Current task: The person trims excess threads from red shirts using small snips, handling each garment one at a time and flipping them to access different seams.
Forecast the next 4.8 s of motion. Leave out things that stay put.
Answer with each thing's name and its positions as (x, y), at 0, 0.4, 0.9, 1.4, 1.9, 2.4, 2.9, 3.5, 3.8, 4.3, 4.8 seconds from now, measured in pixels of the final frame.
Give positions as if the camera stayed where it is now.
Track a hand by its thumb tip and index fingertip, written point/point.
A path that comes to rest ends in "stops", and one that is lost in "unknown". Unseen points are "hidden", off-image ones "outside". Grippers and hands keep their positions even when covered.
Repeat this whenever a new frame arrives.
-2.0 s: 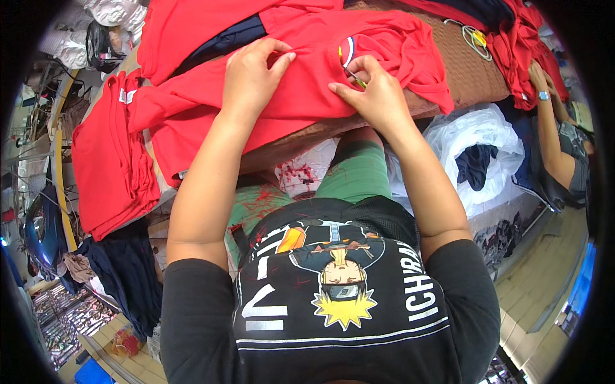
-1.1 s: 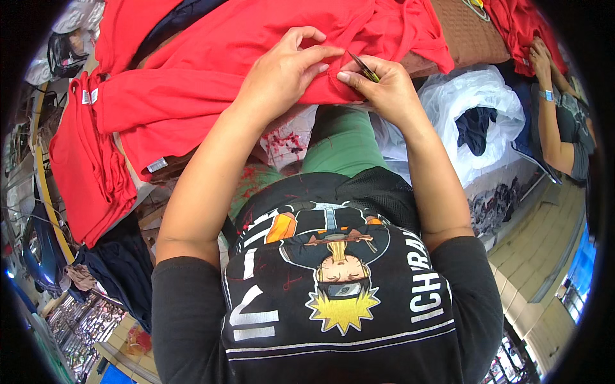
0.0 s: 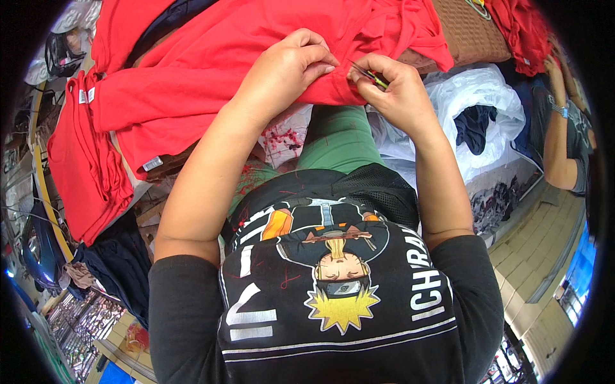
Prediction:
small thread snips with yellow-green handle: (370, 76) (372, 73) (368, 54) (363, 65) (358, 67) (380, 69) (364, 82) (361, 90) (362, 88) (358, 89) (352, 77)
red T-shirt with striped patch: (269, 53) (268, 54) (265, 55) (261, 60) (259, 61) (263, 64) (264, 55) stops
left hand: (327, 68)/(331, 56) (334, 72)/(335, 61) (334, 70)/(331, 64) (334, 61)/(329, 67) (334, 60)/(329, 65) (287, 82)/(286, 94) (320, 85)/(322, 62) (307, 49)/(306, 53) (316, 81)/(319, 60) (326, 71)/(326, 71) (326, 67)/(327, 68)
right hand: (356, 80)/(354, 72) (358, 78)/(355, 69) (357, 66)/(361, 48) (362, 71)/(362, 62) (353, 72)/(353, 62) (369, 82)/(372, 65) (345, 89)/(343, 73) (346, 94)/(346, 85) (360, 96)/(344, 79) (351, 97)/(346, 84) (351, 82)/(357, 69)

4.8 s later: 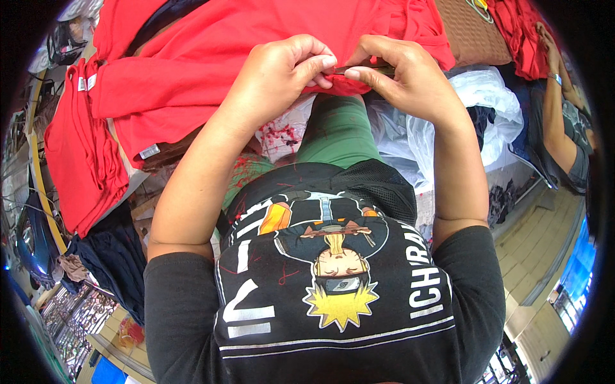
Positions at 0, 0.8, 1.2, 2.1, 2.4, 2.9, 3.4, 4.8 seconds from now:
small thread snips with yellow-green handle: (354, 70) (362, 81) (362, 85) (346, 56) (346, 61) (336, 75) (334, 76) hidden
red T-shirt with striped patch: (264, 46) (251, 54) (254, 49) (254, 47) (253, 47) (252, 47) (253, 46) (175, 109)
left hand: (328, 60)/(330, 62) (283, 83)/(280, 68) (280, 70)/(279, 66) (305, 60)/(304, 59) (308, 70)/(306, 66) (303, 58)/(305, 62) (305, 55)/(305, 61) (40, 160)/(42, 128)
right hand: (352, 75)/(359, 63) (351, 87)/(350, 68) (362, 90)/(349, 75) (320, 62)/(321, 58) (318, 64)/(326, 55) (331, 84)/(337, 70) (329, 83)/(333, 71) (417, 382)/(398, 378)

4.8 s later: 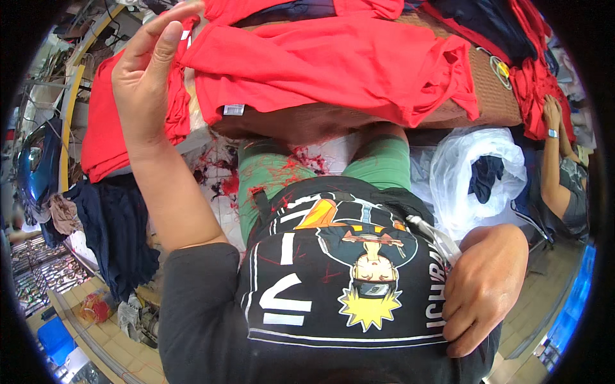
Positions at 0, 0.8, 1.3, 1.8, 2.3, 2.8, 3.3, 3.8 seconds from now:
small thread snips with yellow-green handle: hidden (463, 85) (417, 103) (433, 83) (408, 81) (386, 81) (412, 66) hidden
red T-shirt with striped patch: (322, 69) (340, 54) (346, 59) (328, 46) (321, 19) (292, 52) (295, 35) outside
left hand: (173, 28)/(190, 9) (397, 74)/(390, 73) (361, 33)/(367, 37) outside outside (300, 5)/outside outside outside
right hand: (469, 342)/(448, 346) (451, 94)/(443, 83) (409, 108)/(399, 97) (419, 84)/(414, 75) (532, 294)/(518, 294) (368, 87)/(381, 75) (396, 63)/(404, 60) (490, 40)/(491, 43)

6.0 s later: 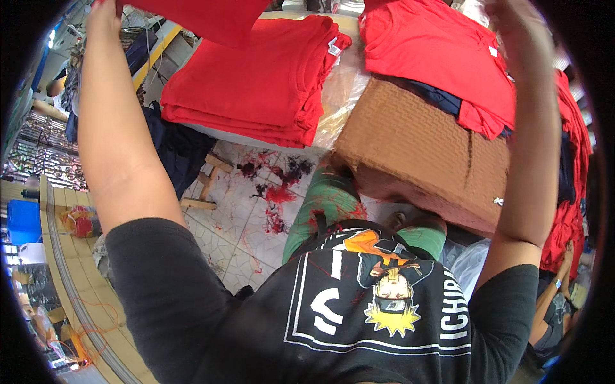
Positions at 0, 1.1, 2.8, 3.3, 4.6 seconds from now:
red T-shirt with striped patch: (216, 17) (255, 65) stops
red T-shirt with white label: (437, 53) (437, 53) (387, 121) (413, 107) (412, 138)
left hand: outside (412, 41)/(405, 41) outside (461, 175)/(465, 163) (380, 111)/(377, 105)
right hand: outside (498, 178)/(501, 178) unknown

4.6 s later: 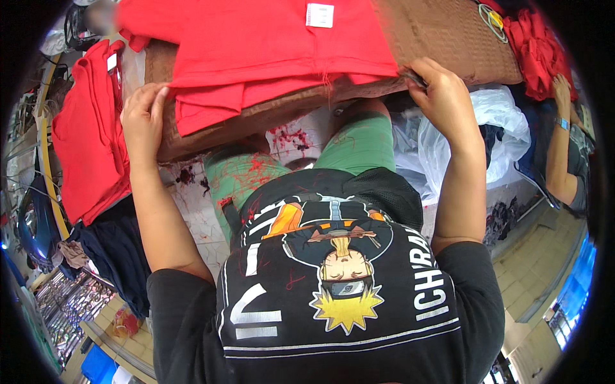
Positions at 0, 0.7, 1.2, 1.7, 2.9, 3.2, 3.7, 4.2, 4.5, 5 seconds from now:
small thread snips with yellow-green handle: (413, 77) (365, 55) (365, 57) (348, 57) (361, 50) (344, 59) (343, 61) (347, 53) (333, 67) (332, 66)
red T-shirt with white label: (269, 43) (257, 50) (261, 43) (257, 49) (264, 49) (261, 53) (258, 51) stops
left hand: (160, 85)/(158, 80) (335, 69)/(325, 48) (300, 79)/(300, 77) (328, 69)/(321, 55) (283, 93)/(272, 102) (319, 73)/(309, 56) (301, 68)/(299, 64) (289, 61)/(281, 65) (308, 78)/(298, 66) (306, 73)/(309, 60)
right hand: (416, 77)/(414, 63) (366, 62)/(362, 48) (368, 62)/(361, 48) (346, 60)/(341, 49) (361, 56)/(351, 42) (344, 63)/(339, 53) (345, 65)/(340, 55) (351, 63)/(343, 48) (334, 72)/(330, 62) (336, 70)/(329, 59)

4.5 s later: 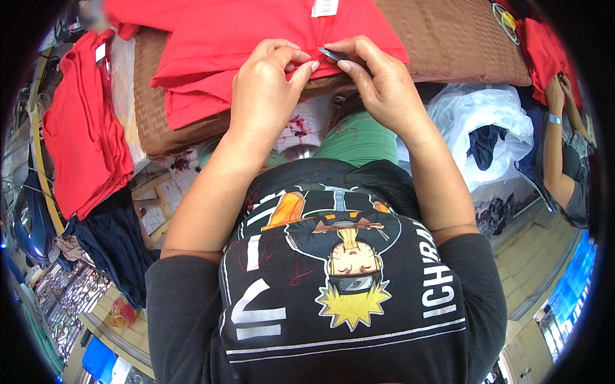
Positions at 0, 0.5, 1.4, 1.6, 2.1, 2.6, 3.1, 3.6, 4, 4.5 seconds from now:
small thread snips with yellow-green handle: (338, 57) (338, 55) (322, 51) (350, 36) (340, 55) (337, 43) (375, 46) (396, 53) (448, 35) (384, 34)
red T-shirt with white label: (255, 36) (255, 36) (252, 37) (256, 33) (256, 37) (253, 35) (259, 34) (262, 30) (286, 42) (258, 35)
left hand: (310, 67)/(299, 54) (308, 62)/(312, 47) (302, 45)/(298, 43) (303, 83)/(294, 90) (304, 62)/(299, 50) (302, 107)/(305, 100) (323, 74)/(320, 67) (287, 70)/(294, 43) (236, 28)/(238, 7) (307, 33)/(306, 14)
right hand: (340, 62)/(336, 51) (342, 61)/(334, 48) (331, 58)/(325, 44) (356, 46)/(347, 29) (345, 62)/(337, 49) (348, 52)/(337, 36) (377, 54)/(368, 34) (398, 57)/(385, 39) (416, 29)/(412, 31) (372, 35)/(371, 22)

